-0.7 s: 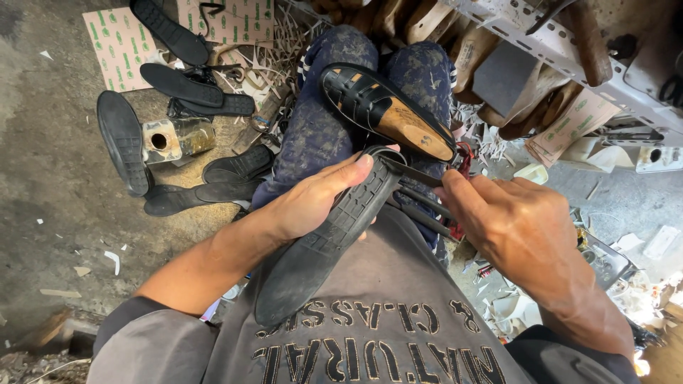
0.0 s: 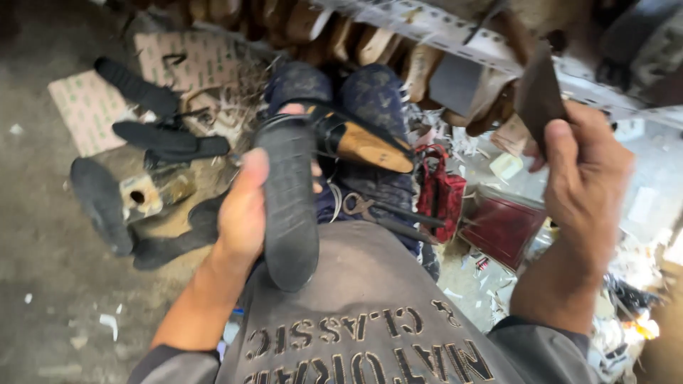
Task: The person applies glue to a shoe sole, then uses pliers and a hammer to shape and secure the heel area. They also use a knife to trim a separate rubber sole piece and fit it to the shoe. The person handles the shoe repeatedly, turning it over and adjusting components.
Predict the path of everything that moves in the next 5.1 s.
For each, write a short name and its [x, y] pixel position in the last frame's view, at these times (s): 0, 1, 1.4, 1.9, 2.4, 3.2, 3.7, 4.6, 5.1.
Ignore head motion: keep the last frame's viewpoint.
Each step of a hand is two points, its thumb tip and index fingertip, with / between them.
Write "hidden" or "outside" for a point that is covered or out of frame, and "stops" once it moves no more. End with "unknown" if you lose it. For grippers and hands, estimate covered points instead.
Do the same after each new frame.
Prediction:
black rubber sole: [288, 203] [255, 162] [266, 149] [246, 146] [234, 139] [236, 157] [246, 166] [257, 198] [305, 213]
black leather shoe on wooden last: [347, 139] [347, 139] [347, 139] [341, 140] [347, 132] [275, 148] [284, 155] [289, 183] [334, 197]
flat steel knife: [541, 98] [541, 27] [524, 10] [542, 31] stops
left hand: [239, 165]/[292, 155] [226, 159]/[262, 116] [217, 140]/[276, 95] [199, 150]/[255, 90] [168, 138]/[222, 81] [263, 179]/[221, 85] [279, 183]/[231, 92] [252, 183]/[228, 107] [334, 228]/[292, 142]
right hand: [556, 120]/[550, 106] [539, 51]/[551, 42] [526, 33]/[529, 20] [356, 171]/[358, 116] [354, 169]/[358, 155] [303, 203]/[322, 147] [308, 207]/[324, 152] [341, 257]/[339, 171] [368, 267]/[367, 182]

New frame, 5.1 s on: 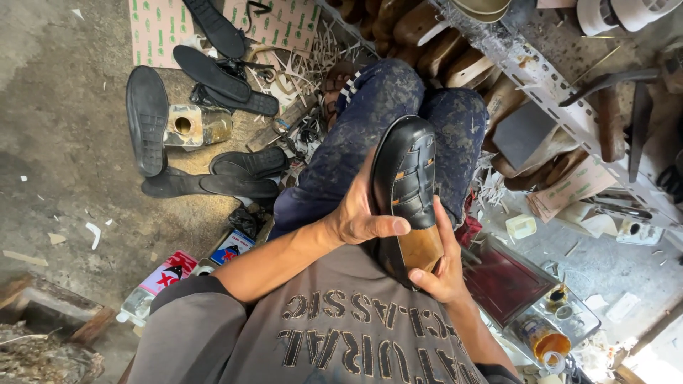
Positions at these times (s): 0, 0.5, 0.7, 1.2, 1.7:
black rubber sole: [379, 203] [392, 188] [464, 140] [434, 120] [432, 120]
black leather shoe on wooden last: [410, 199] [442, 186] [475, 151] [465, 118] [461, 112]
left hand: [414, 229]/[405, 135] [432, 206]/[433, 130] [437, 173]/[492, 114] [446, 108]/[503, 113] [453, 112]/[494, 102]
right hand: [411, 276]/[438, 198] [420, 267]/[443, 187] [492, 195]/[516, 154] [584, 70]/[586, 79] [595, 62]/[591, 64]

